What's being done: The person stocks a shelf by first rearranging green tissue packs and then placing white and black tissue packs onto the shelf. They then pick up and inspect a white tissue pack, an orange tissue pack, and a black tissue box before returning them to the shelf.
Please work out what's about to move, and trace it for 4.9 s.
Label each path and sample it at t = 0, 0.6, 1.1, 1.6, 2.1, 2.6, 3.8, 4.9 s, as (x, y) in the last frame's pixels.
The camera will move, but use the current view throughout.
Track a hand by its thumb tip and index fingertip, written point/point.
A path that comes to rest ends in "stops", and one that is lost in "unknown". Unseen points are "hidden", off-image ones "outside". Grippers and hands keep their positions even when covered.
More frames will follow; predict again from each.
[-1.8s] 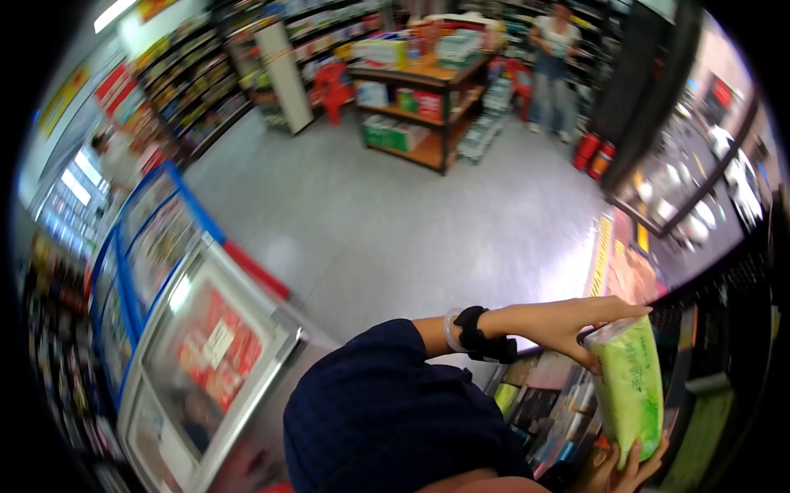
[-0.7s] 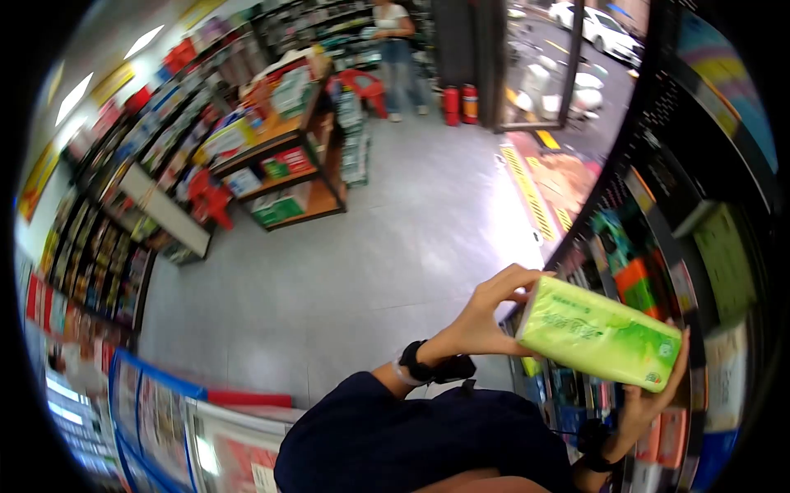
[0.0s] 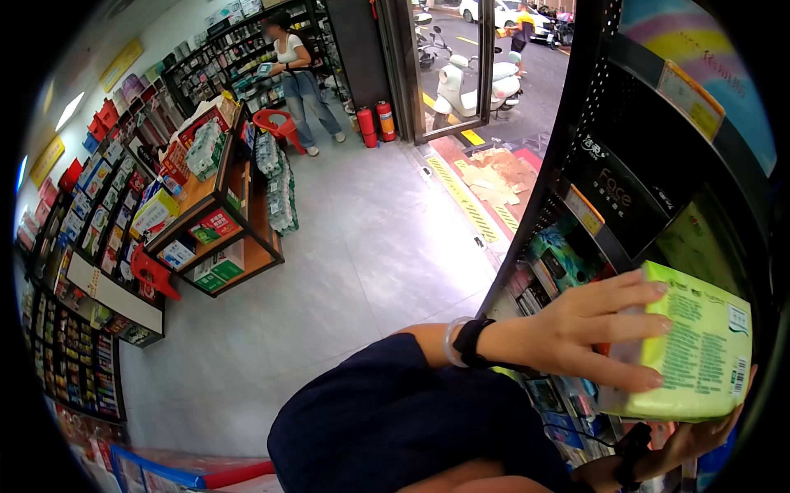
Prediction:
green tissue pack: (685, 345) (714, 320) (693, 290) stops
left hand: (627, 372)/(643, 379) (675, 299)/(717, 226) (677, 268)/(695, 225) (685, 270)/(693, 220) (684, 276)/(690, 226) (683, 274)/(688, 231) (685, 274)/(685, 233) (688, 265)/(695, 235)
right hand: (700, 393)/(743, 375) (712, 375)/(752, 349) (711, 345)/(734, 313) (723, 343)/(733, 315) (723, 344)/(735, 324) (716, 251)/(721, 243) (724, 253)/(725, 251) (748, 355)/(746, 357)

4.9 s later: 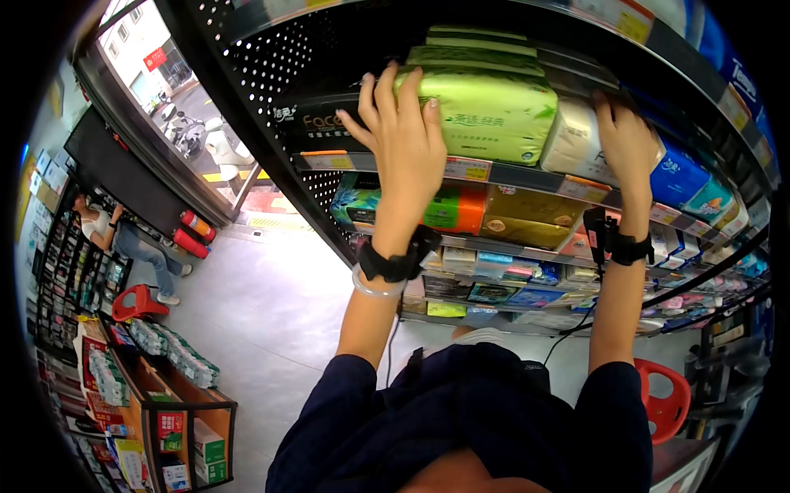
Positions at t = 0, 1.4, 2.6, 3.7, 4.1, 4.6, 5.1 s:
white and cream Face tissue pack: (595, 143) (627, 152) (635, 159) (637, 162) (648, 176) (622, 254) (586, 285)
left hand: (435, 104)/(418, 77) (624, 158)/(618, 123) (630, 152)/(622, 125) (612, 196)/(635, 147) (623, 194)/(646, 190) (603, 285)/(618, 303) (541, 344)/(476, 296)
right hand: (600, 95)/(603, 99) (669, 159)/(668, 136) (676, 179)/(681, 151) (667, 154)/(669, 140) (707, 183)/(701, 156) (646, 302)/(661, 259) (623, 312)/(631, 243)

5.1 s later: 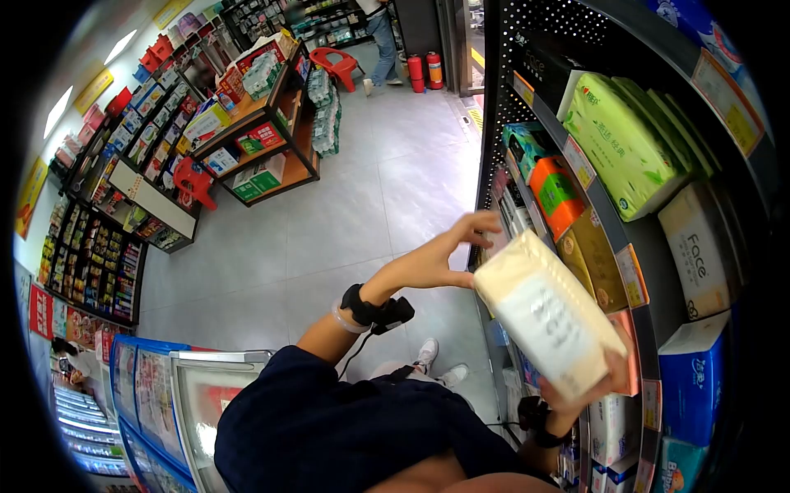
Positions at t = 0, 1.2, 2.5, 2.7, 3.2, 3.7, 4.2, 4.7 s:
white and cream Face tissue pack: (549, 316) (388, 321) outside (440, 439) (385, 357) (354, 337) (342, 338) (397, 380)
left hand: (480, 291)/(495, 217) (327, 286)/(356, 286) (367, 399)/(400, 409) (369, 390)/(401, 403) (315, 324)/(345, 336) (294, 316)/(318, 317) (298, 337)/(318, 331) (344, 374)/(367, 368)
right hand: (537, 371)/(608, 341) (439, 322)/(437, 302) (526, 492)/(507, 467) (481, 445)/(473, 427) (441, 355)/(430, 343) (401, 336)/(392, 323) (372, 322)/(370, 312) (445, 369)/(432, 358)

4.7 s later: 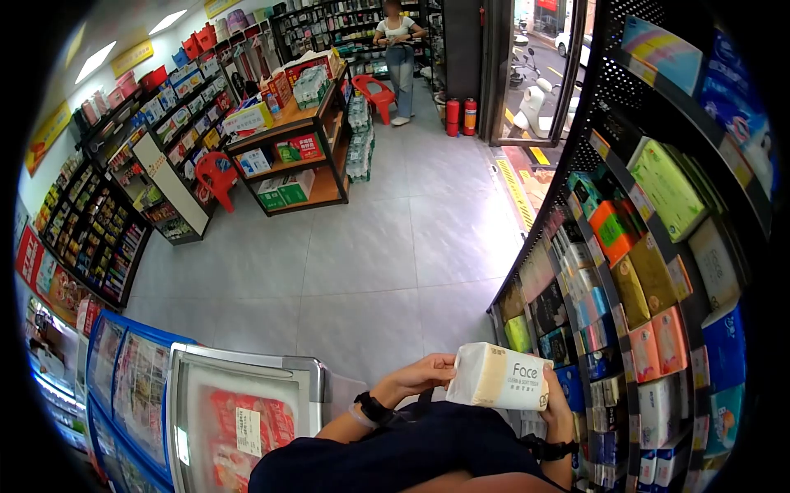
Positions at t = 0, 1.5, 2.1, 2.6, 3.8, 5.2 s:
white and cream Face tissue pack: (501, 378) (461, 394) (513, 375) (521, 375) (482, 382) (499, 369)
left hand: (454, 372)/(470, 368) (419, 372)/(441, 367) (470, 357)/(473, 364) (475, 370)/(483, 369) (437, 367)/(438, 372) (453, 368)/(460, 354)
right hand: (545, 364)/(526, 359) (503, 402)/(491, 393) (547, 376)/(542, 360) (560, 371)/(544, 352) (512, 387)/(517, 357) (532, 367)/(527, 333)

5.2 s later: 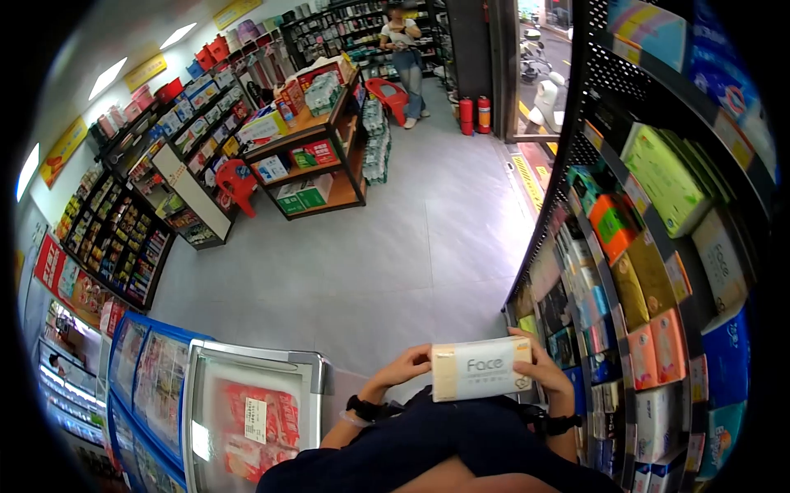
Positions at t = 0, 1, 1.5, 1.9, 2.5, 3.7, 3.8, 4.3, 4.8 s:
white and cream Face tissue pack: (481, 369) (491, 364) (539, 370) (504, 348) (473, 339) (548, 350) (542, 351) (539, 313) (544, 244)
left hand: (436, 365)/(446, 352) (454, 346)/(454, 347) (496, 365)/(499, 362) (467, 345)/(474, 335) (436, 332)/(450, 326) (511, 346)/(518, 336) (504, 348)/(511, 337) (503, 303)/(503, 302) (509, 227)/(509, 233)
right hand: (511, 368)/(512, 333) (521, 362)/(528, 333) (569, 363)/(567, 337) (531, 340)/(531, 316) (495, 332)/(505, 312) (577, 342)/(579, 322) (573, 342)/(574, 321) (567, 306)/(563, 298) (571, 247)/(567, 245)

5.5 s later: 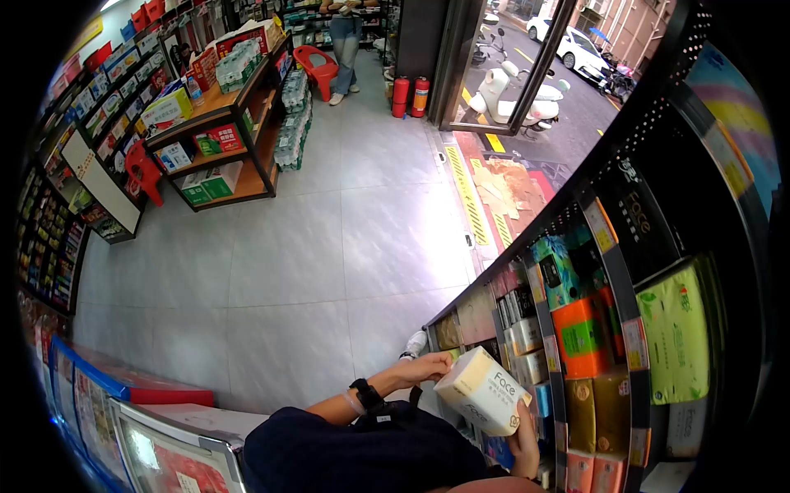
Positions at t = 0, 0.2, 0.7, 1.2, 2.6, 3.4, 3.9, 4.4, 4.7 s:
white and cream Face tissue pack: (484, 391) (472, 359) (482, 431) (453, 390) (474, 403) (479, 416) (466, 406) (417, 345) (408, 344)
left hand: (454, 367)/(450, 372) (438, 339)/(434, 342) (449, 413)/(447, 411) (410, 380)/(407, 381) (438, 386)/(437, 388) (442, 399)/(442, 399) (427, 390)/(427, 390) (375, 338)/(372, 338) (361, 340)/(358, 340)
right hand: (523, 402)/(511, 393) (512, 366)/(499, 360) (518, 440)/(509, 430) (488, 392)/(484, 377) (508, 412)/(507, 398) (511, 428)/(510, 412) (506, 414)/(497, 401) (462, 344)/(448, 337) (451, 337)/(438, 330)

